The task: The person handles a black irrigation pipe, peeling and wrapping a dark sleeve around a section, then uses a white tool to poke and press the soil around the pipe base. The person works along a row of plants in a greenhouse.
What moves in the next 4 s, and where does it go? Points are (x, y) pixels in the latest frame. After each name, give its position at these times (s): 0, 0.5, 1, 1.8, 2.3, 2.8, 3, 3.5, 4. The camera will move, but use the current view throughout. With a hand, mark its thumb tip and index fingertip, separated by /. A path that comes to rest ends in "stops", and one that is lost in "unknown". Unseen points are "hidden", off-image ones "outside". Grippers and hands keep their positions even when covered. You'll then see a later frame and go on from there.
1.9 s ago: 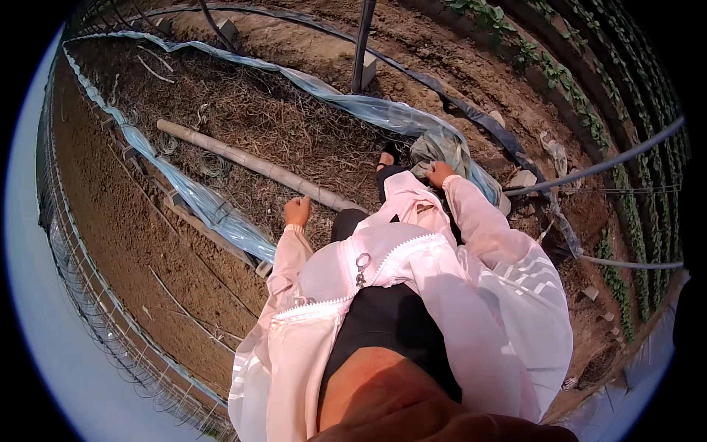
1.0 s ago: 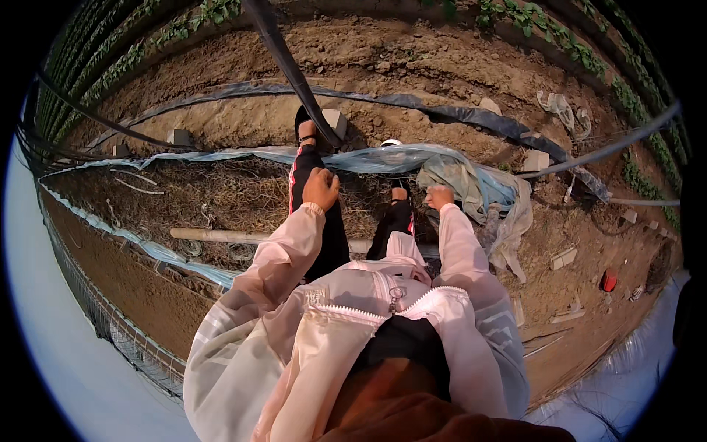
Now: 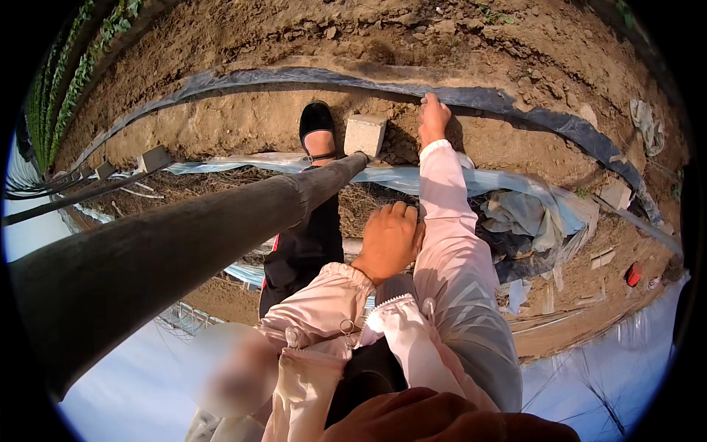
black flat irrigation hose: (433, 94) (433, 140) (390, 131) (293, 122) (270, 104) (266, 112) (264, 107) (236, 133) (204, 131)
left hand: (418, 226)/(409, 220) (403, 156)/(409, 162) (403, 147)/(404, 162) (242, 132)/(254, 120) (229, 118)/(246, 108) (230, 122)/(246, 105) (227, 117)/(252, 94) (174, 150)/(184, 121) (168, 154)/(176, 131)
right hand: (429, 91)/(427, 100) (439, 149)/(431, 163) (409, 110)/(425, 90) (366, 33)/(360, 27) (321, 63)/(321, 34) outside/(336, 10) (335, 78)/(333, 66) (288, 114)/(304, 86) (236, 107)/(236, 50)

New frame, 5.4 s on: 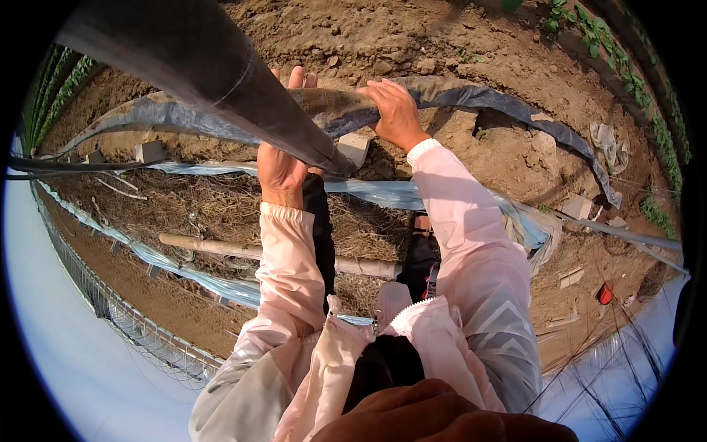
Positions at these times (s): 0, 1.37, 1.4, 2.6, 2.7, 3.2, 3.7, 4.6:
black flat irrigation hose: (340, 108) (327, 114) (323, 108) (395, 74) (393, 95) (398, 188) (425, 180) (376, 148)
left hand: (272, 107)/(273, 74) (275, 128)/(284, 93) (275, 127)/(280, 91) (280, 118)/(302, 109) (290, 138)/(304, 136) (351, 174)/(401, 139) (352, 180)/(395, 164) (413, 172)/(403, 167)
right hand: (383, 106)/(365, 91) (348, 120)/(329, 93) (348, 110)/(335, 87) (408, 92)/(410, 75) (418, 110)/(419, 83) (420, 230)/(441, 198) (514, 142)/(486, 131) (403, 153)/(425, 107)

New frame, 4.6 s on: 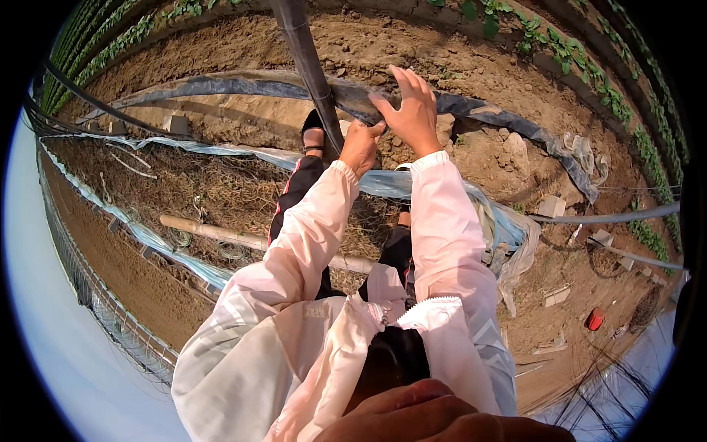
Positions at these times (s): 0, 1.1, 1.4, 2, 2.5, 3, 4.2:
black flat irrigation hose: (359, 99) (377, 97) (367, 92) (379, 104) (384, 99) hidden (443, 135)
left hand: (383, 119)/(377, 117) (337, 85)/(355, 80) (332, 85)/(351, 79) (336, 118)/(381, 102) (415, 106)/(451, 85) unknown
right hand: (374, 100)/(391, 77) (413, 107)/(411, 92) (377, 110)/(386, 76) (421, 135)/(428, 124) (534, 118)/(540, 86) (527, 149)/(543, 106) (523, 160)/(564, 136)

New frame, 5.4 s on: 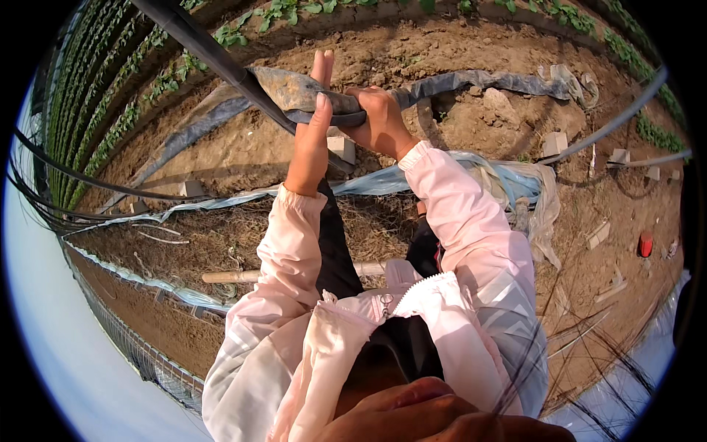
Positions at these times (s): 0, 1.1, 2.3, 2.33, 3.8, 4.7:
black flat irrigation hose: (304, 97) (375, 129) (358, 169) (358, 173) (223, 202) outside
left hand: (327, 101)/(320, 58) (426, 142)/(423, 127) (328, 208)/(325, 78) (314, 211)/(320, 78) (94, 357)/(46, 304) unknown
right hand: (338, 122)/(344, 100) (453, 118)/(430, 85) (409, 185)/(423, 164) (412, 190)/(428, 170) (340, 194)/(331, 142) (471, 229)/(507, 117)

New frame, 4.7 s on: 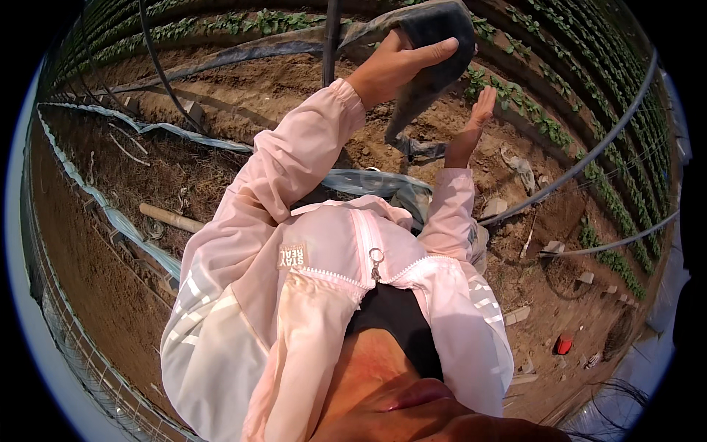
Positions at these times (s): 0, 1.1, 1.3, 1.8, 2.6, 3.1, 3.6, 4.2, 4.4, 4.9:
black flat irrigation hose: (436, 39) (414, 39) (421, 35) (438, 38) (448, 88) (450, 81) (437, 76) (435, 81) (449, 83) (448, 100)
left hand: (451, 47)/(460, 33) outside (407, 6)/outside (436, 93)/(437, 54) (504, 39)/(505, 51) (505, 3)/(510, 24) outside outside outside/(501, 6) outside/(520, 25)
right hand: (434, 104)/(457, 82) (417, 82)/(419, 82) (432, 73)/(434, 72) (446, 39)/(446, 29) (417, 107)/(434, 86) (420, 115)/(432, 93) (410, 124)/(419, 105) (408, 117)/(418, 107) (419, 113)/(436, 100) (425, 114)/(441, 106)

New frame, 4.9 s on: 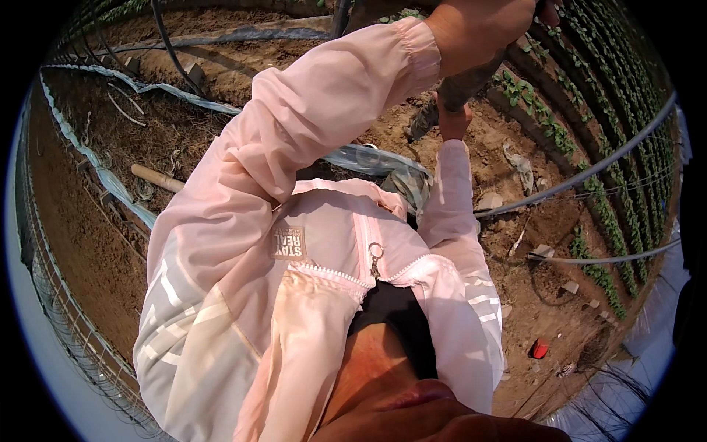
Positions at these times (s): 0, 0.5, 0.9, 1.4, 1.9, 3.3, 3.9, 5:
black flat irrigation hose: (464, 84) (485, 82) (479, 77) (471, 66) (482, 76) (485, 82) (492, 87) (475, 91)
left hand: outside/(561, 17) (576, 6)/(570, 35) (576, 8)/(567, 43) outside/(553, 10) outside/(567, 27) (586, 36)/(575, 55) (594, 48)/(582, 60) (571, 51)/(576, 55)
right hand: (435, 95)/(453, 90) (437, 112)/(450, 103) (431, 119)/(445, 102) (422, 110)/(437, 98) (433, 104)/(449, 96) (430, 111)/(446, 100) (440, 102)/(456, 97) (574, 133)/(566, 105)

